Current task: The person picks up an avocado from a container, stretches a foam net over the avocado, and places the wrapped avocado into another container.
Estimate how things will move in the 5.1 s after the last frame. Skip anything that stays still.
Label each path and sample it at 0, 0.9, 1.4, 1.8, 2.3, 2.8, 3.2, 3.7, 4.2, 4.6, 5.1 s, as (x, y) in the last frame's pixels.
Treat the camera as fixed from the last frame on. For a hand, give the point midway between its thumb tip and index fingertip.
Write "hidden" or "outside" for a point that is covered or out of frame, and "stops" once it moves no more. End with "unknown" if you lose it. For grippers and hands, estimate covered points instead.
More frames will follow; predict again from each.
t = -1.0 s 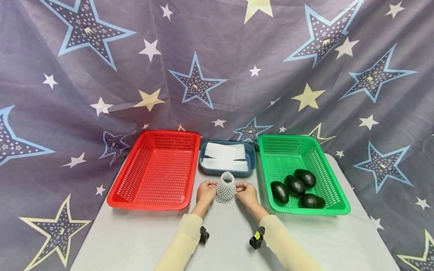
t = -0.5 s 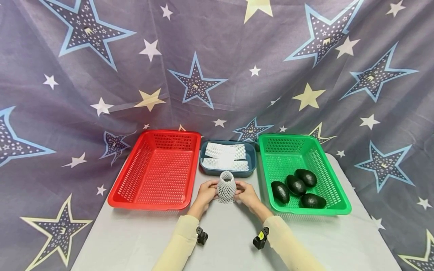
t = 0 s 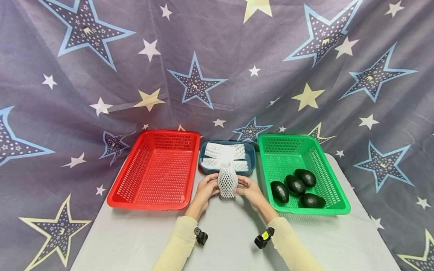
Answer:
avocado wrapped in white foam net: (227, 182) (228, 177) (228, 178) (227, 178) (228, 178) (226, 173) (222, 164) (208, 152) (191, 143) (183, 138) (180, 143)
left hand: (214, 178) (218, 175) (217, 175) (218, 176) (219, 176) (219, 171) (216, 164) (203, 152) (185, 145) (176, 140) (174, 144)
right hand: (229, 183) (229, 178) (230, 177) (230, 177) (231, 177) (229, 173) (225, 166) (213, 164) (194, 172) (187, 175) (187, 177)

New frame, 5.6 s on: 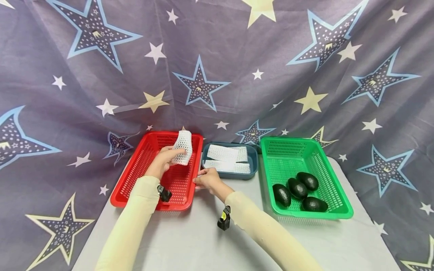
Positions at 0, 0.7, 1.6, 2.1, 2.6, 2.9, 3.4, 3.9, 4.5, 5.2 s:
avocado wrapped in white foam net: (182, 148) (185, 152) (188, 156) (188, 157) (186, 158) (187, 158) (187, 158) (186, 158) (183, 158) (181, 157)
left hand: (179, 150) (183, 153) (179, 159) (179, 161) (177, 161) (179, 160) (178, 159) (176, 159) (172, 159) (171, 159)

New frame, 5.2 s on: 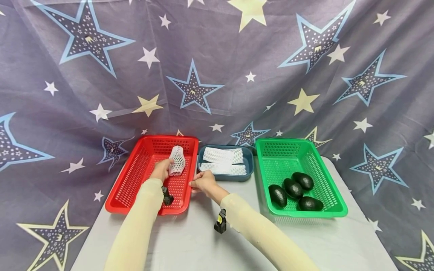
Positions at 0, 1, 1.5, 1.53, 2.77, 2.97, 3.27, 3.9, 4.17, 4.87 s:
left hand: (167, 162) (195, 144) (235, 160) (237, 161) (258, 182) stops
right hand: (186, 182) (212, 153) (246, 145) (247, 145) (278, 173) (278, 175) (279, 178) (280, 184) stops

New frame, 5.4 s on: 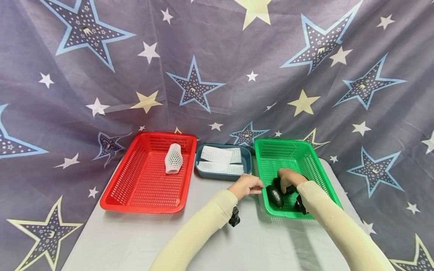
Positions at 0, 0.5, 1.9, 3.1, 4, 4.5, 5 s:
dark green avocado: (284, 185) (283, 181) (275, 157) (249, 172) (237, 170) (235, 174) (231, 182)
left hand: (259, 185) (258, 184) (258, 183) (238, 163) (226, 162) (223, 168) (219, 178)
right hand: (274, 184) (274, 179) (267, 153) (241, 168) (238, 163) (235, 169) (231, 178)

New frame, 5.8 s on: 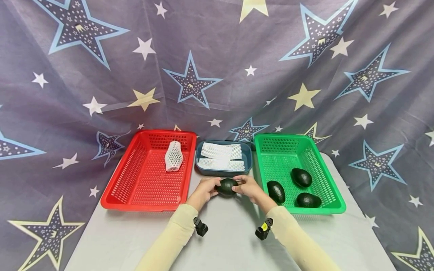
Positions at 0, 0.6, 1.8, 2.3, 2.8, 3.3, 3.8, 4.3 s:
right hand: (227, 183) (228, 183) (227, 183) (227, 182) (229, 180) (229, 156) (225, 147) (222, 149)

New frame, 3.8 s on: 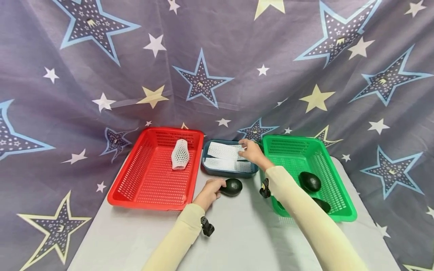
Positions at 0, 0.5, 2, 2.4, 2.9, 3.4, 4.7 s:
white foam net sleeve: (224, 151) (224, 151) (229, 150) (238, 151) (238, 167) (236, 170) (229, 171)
left hand: (220, 184) (219, 185) (219, 182) (213, 165) (222, 160) (222, 165) (228, 169)
right hand: (233, 147) (230, 150) (234, 147) (244, 151) (244, 164) (242, 167) (233, 167)

